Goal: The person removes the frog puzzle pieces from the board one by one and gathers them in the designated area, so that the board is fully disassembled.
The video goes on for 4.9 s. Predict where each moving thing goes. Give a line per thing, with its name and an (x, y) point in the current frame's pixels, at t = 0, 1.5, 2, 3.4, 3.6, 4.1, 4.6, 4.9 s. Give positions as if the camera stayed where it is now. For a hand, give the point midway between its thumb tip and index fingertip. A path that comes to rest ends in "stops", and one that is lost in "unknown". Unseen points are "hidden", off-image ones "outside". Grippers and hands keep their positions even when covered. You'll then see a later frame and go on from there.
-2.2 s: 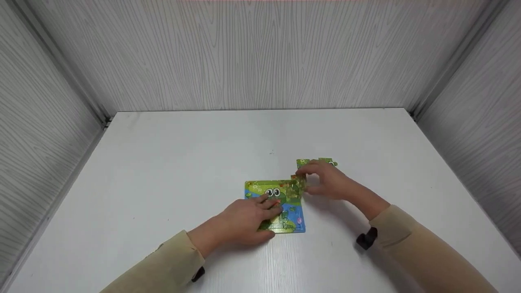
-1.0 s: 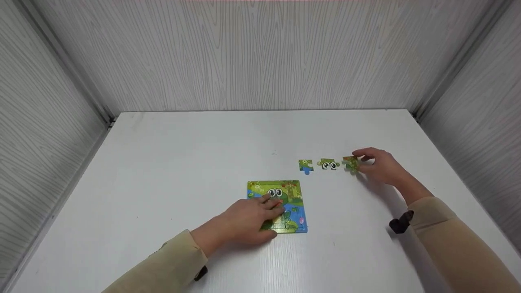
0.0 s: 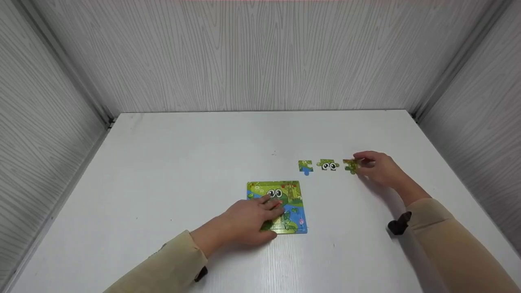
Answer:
right hand: (352, 159) (288, 177) (264, 196) (264, 203) (264, 203) (263, 201) stops

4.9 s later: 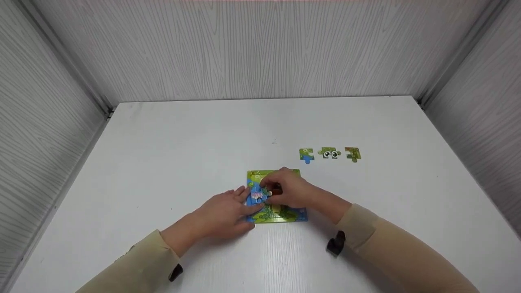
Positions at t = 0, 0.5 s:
blue puzzle piece with pale lotus: (260, 195) (269, 182)
right hand: (259, 191) (271, 178)

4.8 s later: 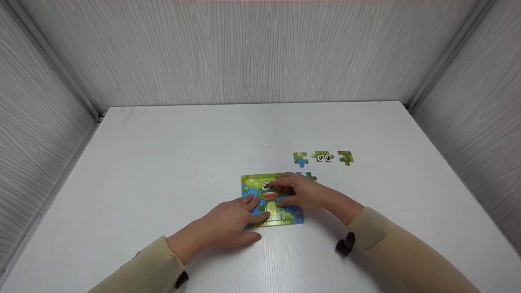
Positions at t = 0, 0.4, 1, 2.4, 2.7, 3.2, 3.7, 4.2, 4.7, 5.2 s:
frog mouth puzzle piece: (270, 196) (270, 196) (271, 196) (271, 195) (271, 195) (275, 188) (301, 176) (319, 175) (328, 175) (329, 175)
right hand: (269, 190) (269, 191) (269, 191) (268, 191) (268, 191) (274, 180) (300, 170) (320, 168) (328, 169) (330, 169)

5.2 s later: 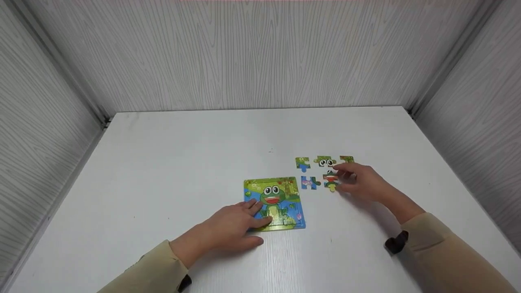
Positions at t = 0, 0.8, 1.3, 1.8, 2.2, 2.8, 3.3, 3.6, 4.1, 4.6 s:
right hand: (332, 174) (297, 182) (285, 199) (285, 199) (284, 200) (283, 200) (283, 200) (283, 200) (283, 198) (281, 202)

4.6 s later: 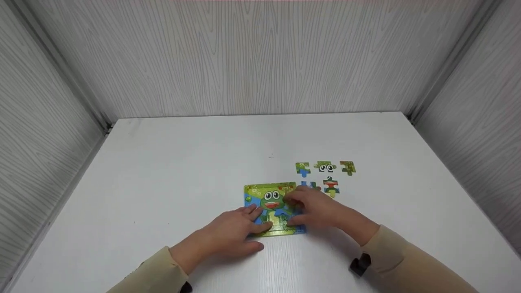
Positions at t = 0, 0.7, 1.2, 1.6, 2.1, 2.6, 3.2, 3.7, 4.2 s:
blue and green edge puzzle piece: (284, 210) (285, 210) (293, 195) (320, 184) (338, 183) (349, 182) (353, 186) stops
right hand: (281, 207) (282, 208) (294, 192) (317, 181) (339, 177) (351, 177) (353, 184) stops

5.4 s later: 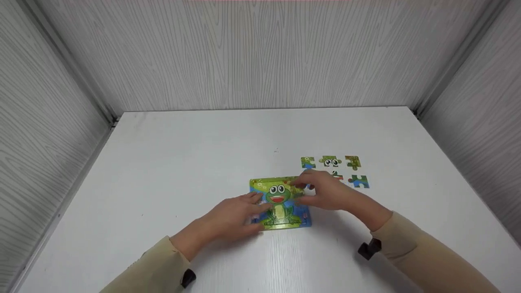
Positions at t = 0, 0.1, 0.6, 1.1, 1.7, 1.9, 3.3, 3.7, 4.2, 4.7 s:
left hand: (265, 212) (261, 209) (254, 209) stops
right hand: (289, 189) (282, 194) (263, 208) (263, 210) (263, 211) (263, 211) (262, 210) (259, 215) stops

